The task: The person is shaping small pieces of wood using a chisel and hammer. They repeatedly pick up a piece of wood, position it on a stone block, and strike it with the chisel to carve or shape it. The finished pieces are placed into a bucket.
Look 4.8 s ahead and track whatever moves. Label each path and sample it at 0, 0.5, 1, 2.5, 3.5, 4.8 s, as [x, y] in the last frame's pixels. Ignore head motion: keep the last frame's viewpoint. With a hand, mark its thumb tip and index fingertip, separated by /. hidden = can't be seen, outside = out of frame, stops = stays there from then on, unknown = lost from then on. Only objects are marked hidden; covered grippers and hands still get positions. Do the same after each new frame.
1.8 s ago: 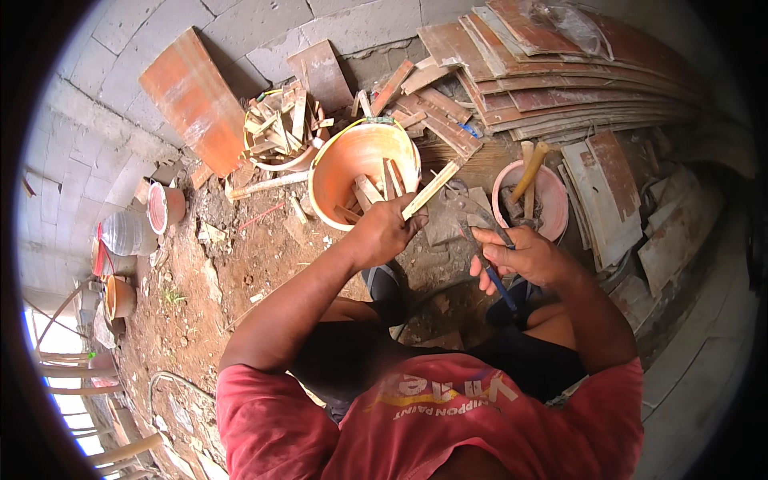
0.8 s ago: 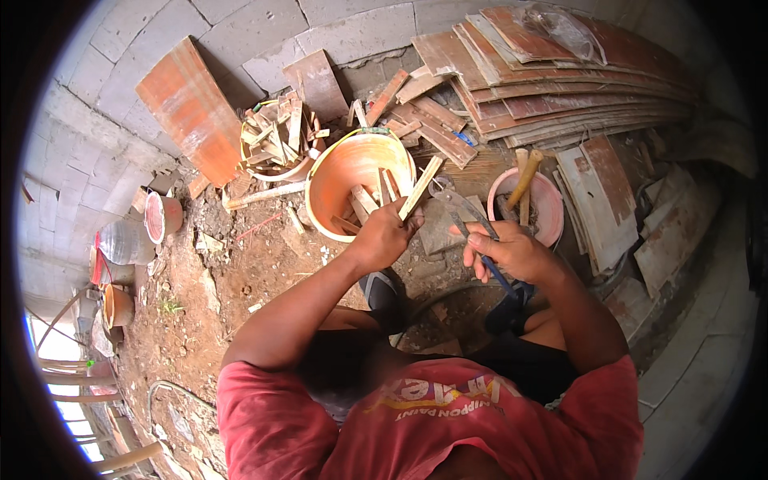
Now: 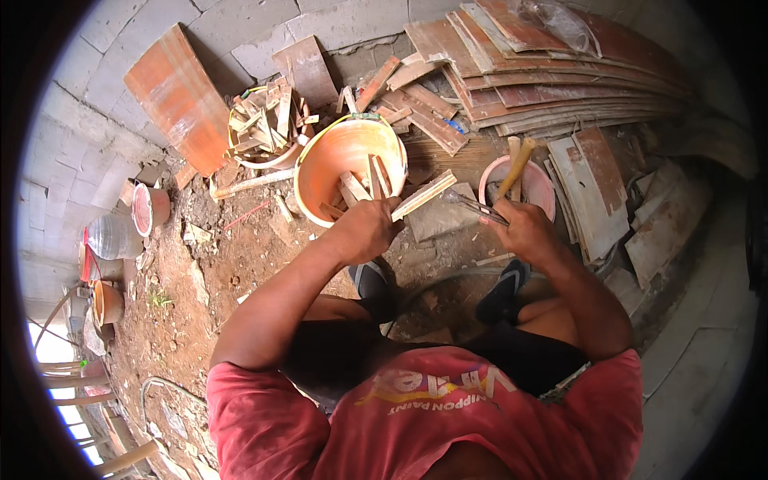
metal pincers with blue handles: [482, 210] [484, 218] [487, 215] [548, 224] [537, 226] [494, 238]
short pale wood strip: [422, 196] [423, 206] [440, 201] [323, 85] hidden hidden
flat pale and brown wood strip: [355, 188] [355, 188] [355, 188] [355, 188] [359, 168] [480, 222]
left hand: [401, 225]/[393, 214] [396, 229]/[394, 218] [417, 231]/[412, 224] [312, 79]/[305, 65] [361, 156]/[359, 161] [454, 240]/[464, 250]
right hand: [487, 222]/[500, 216] [505, 230]/[513, 223] [498, 234]/[510, 238] [566, 240]/[567, 241] [542, 237]/[543, 239] [487, 220]/[473, 216]

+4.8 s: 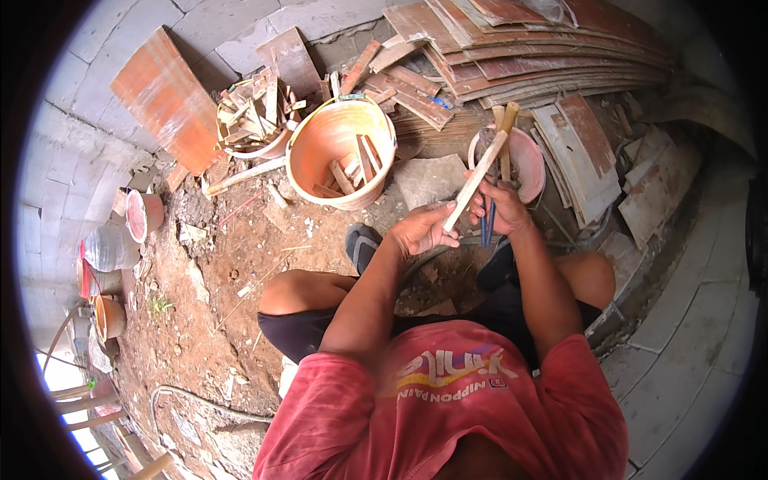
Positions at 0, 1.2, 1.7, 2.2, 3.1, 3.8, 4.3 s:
metal pincers with blue handles: [488, 198] [457, 196] [452, 194] [449, 183] [453, 188] [455, 189] [443, 197]
flat pale and brown wood strip: [473, 182] [426, 210] [420, 210] stops
left hand: [450, 203]/[460, 214] [418, 225]/[420, 232] [415, 226]/[417, 235] [417, 219]/[418, 224] stops
right hand: [480, 181]/[466, 179] [456, 208]/[466, 205] [453, 203]/[465, 204] [450, 195]/[462, 193] [449, 202]/[456, 205] stops

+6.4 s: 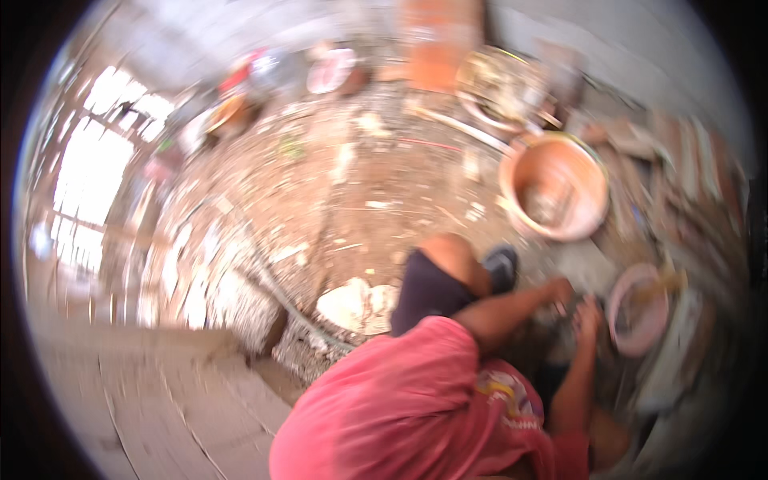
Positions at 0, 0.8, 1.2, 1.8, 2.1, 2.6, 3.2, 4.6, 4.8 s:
metal pincers with blue handles: [588, 312] [610, 298] [659, 305] [635, 332] [633, 336] [627, 346] [620, 341] [609, 311] [626, 297]
flat pale and brown wood strip: hidden [613, 260] [630, 225] [645, 265] [642, 271] [633, 270] [610, 269] [574, 304] [571, 305]
left hand: [567, 308]/[567, 310] [616, 270]/[622, 271] [633, 251]/[628, 242] [631, 289]/[639, 263] [626, 296]/[635, 267] [615, 292]/[612, 279] [581, 276]/[584, 265] [583, 298]/[579, 308] [581, 298]/[577, 308]
right hand: [586, 299]/[582, 300] [625, 272]/[620, 271] [651, 316]/[647, 307] [611, 372]/[630, 324] [610, 371]/[630, 326] [606, 366]/[613, 334] [612, 365]/[608, 347] [601, 329]/[609, 329] [605, 313]/[612, 315]

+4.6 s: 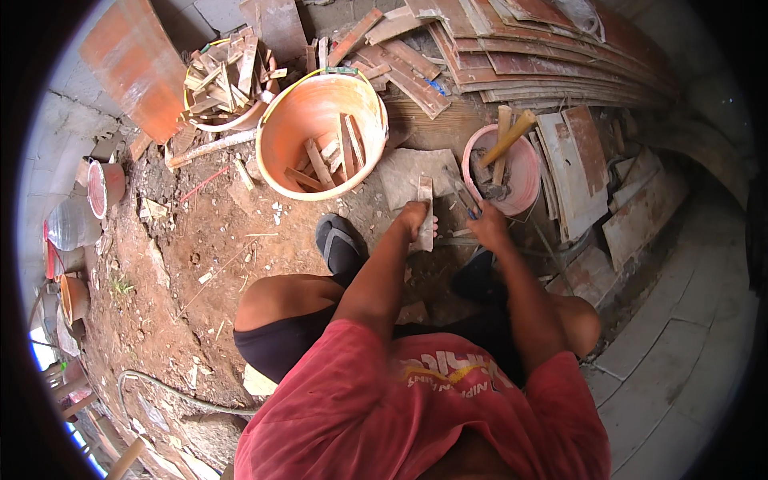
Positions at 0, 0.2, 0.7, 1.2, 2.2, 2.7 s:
metal pincers with blue handles: [463, 194] [471, 168] [447, 195] [478, 158] [435, 199] [477, 203]
flat pale and brown wood strip: [425, 212] [423, 214] [428, 215] [423, 215] [424, 218] [425, 188]
left hand: [429, 200]/[433, 210] [427, 202]/[432, 212] [431, 202]/[435, 212] [428, 202]/[433, 213] [429, 201]/[434, 211] [416, 179]/[430, 178]
right hand: [468, 215]/[478, 209] [460, 199]/[470, 195] [453, 203]/[464, 204] [459, 185]/[468, 188] [450, 208]/[461, 204] [464, 214]/[460, 213]

